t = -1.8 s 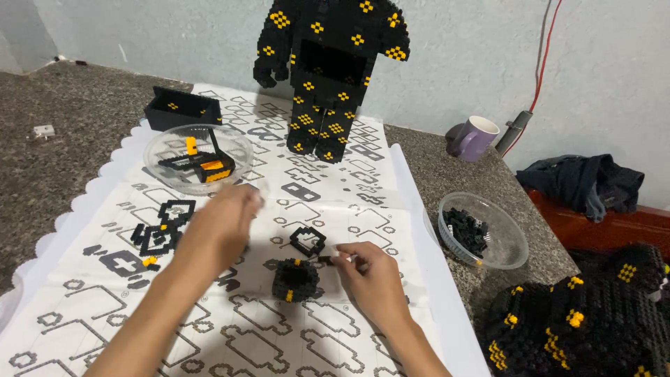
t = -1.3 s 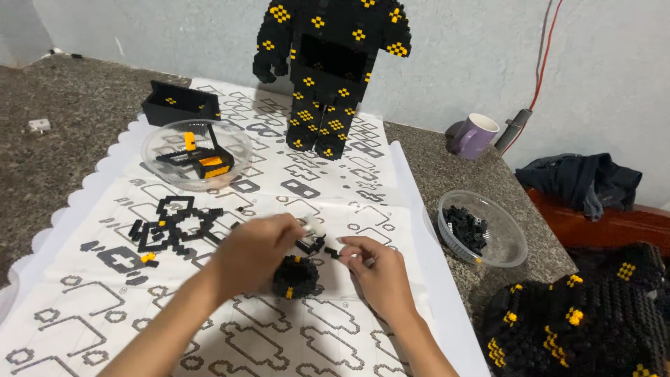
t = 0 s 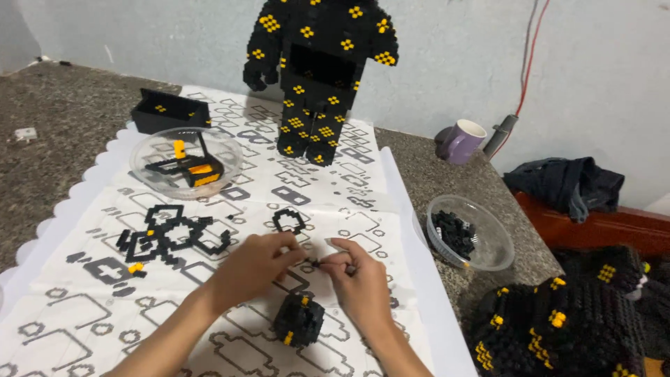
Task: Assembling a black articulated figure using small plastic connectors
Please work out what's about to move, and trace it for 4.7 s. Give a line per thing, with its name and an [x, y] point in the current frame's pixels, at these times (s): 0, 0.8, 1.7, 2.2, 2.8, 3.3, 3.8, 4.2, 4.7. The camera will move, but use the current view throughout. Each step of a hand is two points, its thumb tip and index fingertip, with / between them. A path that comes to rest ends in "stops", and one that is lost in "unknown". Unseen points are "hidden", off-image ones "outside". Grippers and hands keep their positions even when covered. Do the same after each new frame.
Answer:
small white plastic hammer: [308, 252] [307, 254] [307, 240] [297, 240] hidden hidden [265, 254] stops
short black connector strip: [317, 263] [310, 267] [307, 264] [308, 250] [307, 243] [310, 246] [325, 237] [320, 240] [321, 241]
left hand: [304, 254]/[296, 266] [301, 255]/[296, 266] [297, 235]/[302, 249] [296, 234]/[293, 261] [313, 252]/[315, 243] [306, 246]/[313, 237] [267, 205]/[273, 189] [184, 190]/[185, 193] [123, 280]/[149, 269]
right hand: [324, 263]/[327, 242] [320, 269]/[325, 241] [321, 267]/[324, 239] [322, 263]/[325, 240] [314, 257]/[314, 242] [311, 259]/[311, 245] [332, 253]/[327, 240] [327, 249]/[325, 241] [327, 249]/[326, 242]

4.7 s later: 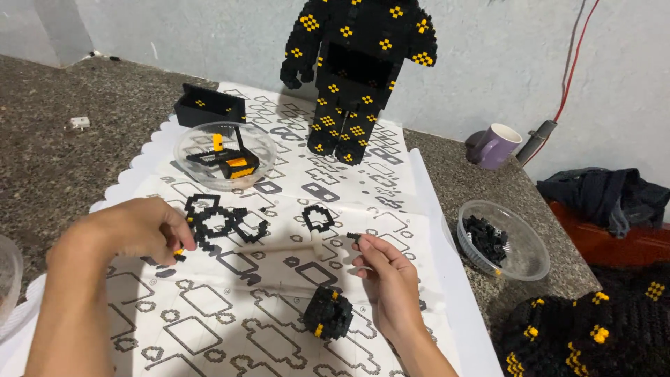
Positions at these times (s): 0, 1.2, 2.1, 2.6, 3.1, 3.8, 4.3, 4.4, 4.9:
small white plastic hammer: [293, 247] [293, 247] hidden hidden hidden hidden [317, 251] [321, 250] [343, 234]
short black connector strip: [354, 237] [341, 251] [349, 247] [351, 245] [351, 243] [353, 240] [346, 256] stops
tiny black connector: [180, 258] [337, 227] hidden hidden hidden hidden hidden hidden hidden
left hand: [167, 263]/[189, 254] [332, 229]/[339, 224] [341, 240]/[345, 234] [345, 240]/[347, 234] [345, 240]/[349, 234] [343, 242]/[353, 230] [320, 251]/[315, 241] [320, 253]/[317, 254] [336, 234]/[339, 233]
right hand: [361, 245]/[359, 238] [349, 257]/[342, 247] [357, 252]/[354, 239] [357, 253]/[357, 238] [358, 252]/[359, 238] [363, 249]/[362, 236] [352, 261]/[346, 258] [351, 264]/[350, 256] [348, 266]/[352, 240]

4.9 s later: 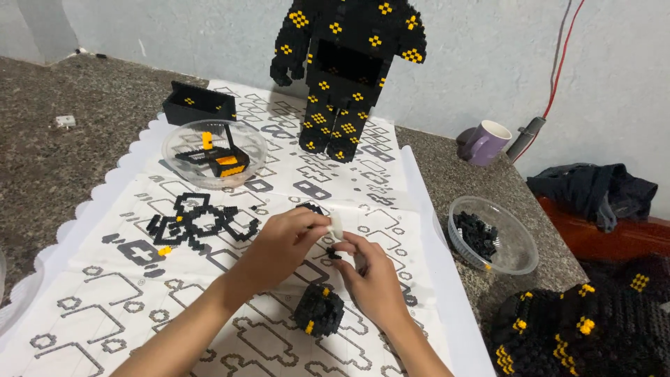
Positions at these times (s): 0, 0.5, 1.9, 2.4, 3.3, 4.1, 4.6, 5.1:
small white plastic hammer: [332, 228] [335, 238] [325, 226] [316, 242] [308, 244] stops
short black connector strip: [333, 252] [331, 253] [330, 253] [333, 244] [326, 234] [329, 241] stops
left hand: [325, 228]/[328, 227] [336, 236]/[339, 237] [318, 226]/[316, 229] [312, 245]/[303, 237] [327, 229]/[330, 217] [333, 252]/[335, 242] [330, 257]/[339, 245] [327, 255]/[336, 244]
right hand: [337, 260]/[342, 234] [334, 262]/[335, 234] [341, 263]/[339, 242] [347, 256]/[348, 234] [334, 261]/[336, 232] [340, 248]/[329, 254] [335, 249]/[326, 256] [336, 250]/[326, 259]

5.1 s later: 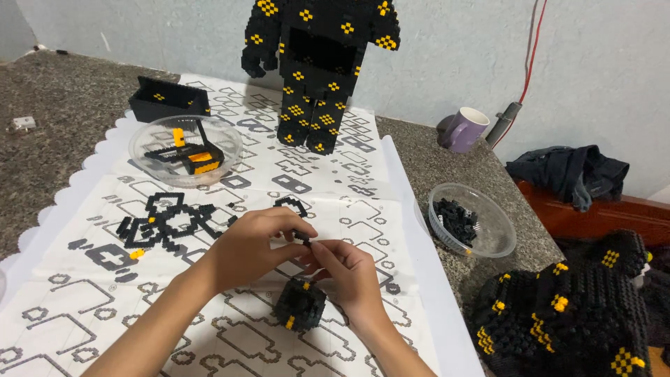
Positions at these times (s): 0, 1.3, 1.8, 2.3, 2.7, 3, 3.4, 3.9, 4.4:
short black connector strip: [304, 239] [300, 242] [302, 241] [313, 230] [311, 233] [310, 228] [306, 235] [329, 229] [315, 239]
tiny black connector: [231, 204] [231, 204] [231, 204] [231, 204] [231, 204] [232, 204] [298, 217] [323, 228] hidden
left hand: [306, 250]/[314, 238] [304, 253]/[308, 243] [305, 252]/[309, 239] [246, 188]/[253, 176] [229, 180]/[235, 175] [228, 203]/[230, 210] [298, 220]/[304, 221] [319, 236]/[316, 228] [316, 229]/[318, 220]
right hand: [315, 245]/[305, 254] [314, 247]/[303, 256] [315, 247]/[304, 254] [327, 239]/[316, 244] [326, 243]/[314, 246] [326, 238]/[312, 243] [322, 238]/[305, 247] [332, 239]/[333, 221] [327, 241]/[325, 225]

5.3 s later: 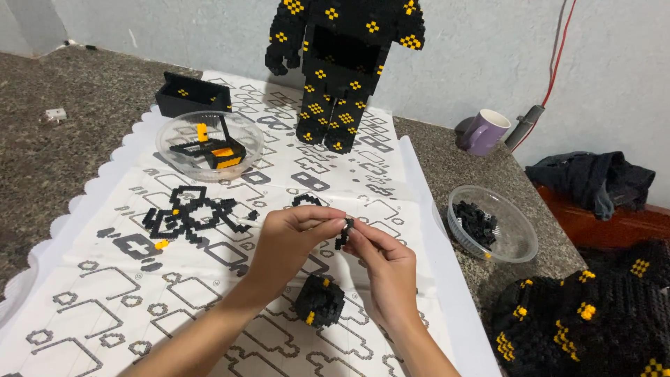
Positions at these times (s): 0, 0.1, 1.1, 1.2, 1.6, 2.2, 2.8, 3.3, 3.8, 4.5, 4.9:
small white plastic hammer: hidden hidden hidden hidden hidden hidden hidden [305, 240] [331, 217] [333, 235] [336, 227]
left hand: [341, 225]/[343, 217] [342, 225]/[345, 218] [342, 226]/[345, 219] [341, 226]/[344, 220] [343, 227]/[344, 223] [343, 226]/[347, 222] [339, 227]/[343, 222] [295, 249]/[295, 234] [318, 218]/[318, 222] [319, 224]/[316, 242] [316, 231]/[327, 235]
right hand: [353, 236]/[353, 221] [353, 236]/[352, 221] [352, 237]/[351, 223] [352, 238]/[352, 223] [353, 240]/[350, 225] [350, 237]/[346, 223] [347, 241]/[348, 217] [348, 246]/[349, 235] [338, 257]/[348, 228] stops

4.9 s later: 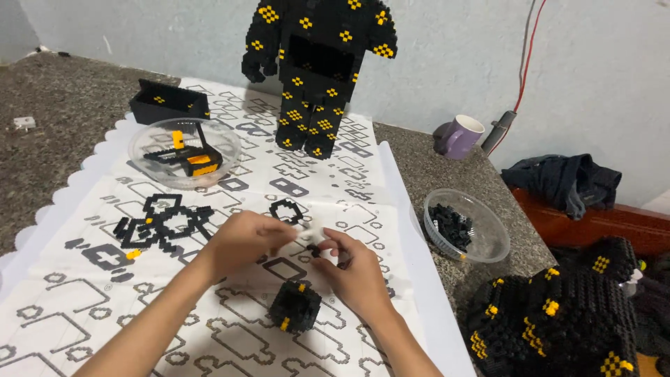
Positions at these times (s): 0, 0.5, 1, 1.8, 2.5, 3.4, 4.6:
small white plastic hammer: [309, 232] [308, 230] [308, 233] [311, 230] [310, 222] [286, 217] hidden
short black connector strip: [315, 250] [316, 250] [314, 250] [314, 250] [315, 249] [317, 250] [313, 236]
left hand: [290, 236]/[302, 240] [300, 222]/[259, 246] [292, 237]/[298, 242] [299, 230]/[306, 232] [297, 226]/[303, 221] [277, 218]/[283, 218] [297, 236]/[303, 233]
right hand: [316, 260]/[322, 231] [316, 259]/[322, 230] [316, 261]/[313, 234] [314, 259]/[319, 232] [315, 258]/[319, 231] [312, 261]/[313, 231] [323, 246]/[325, 230]

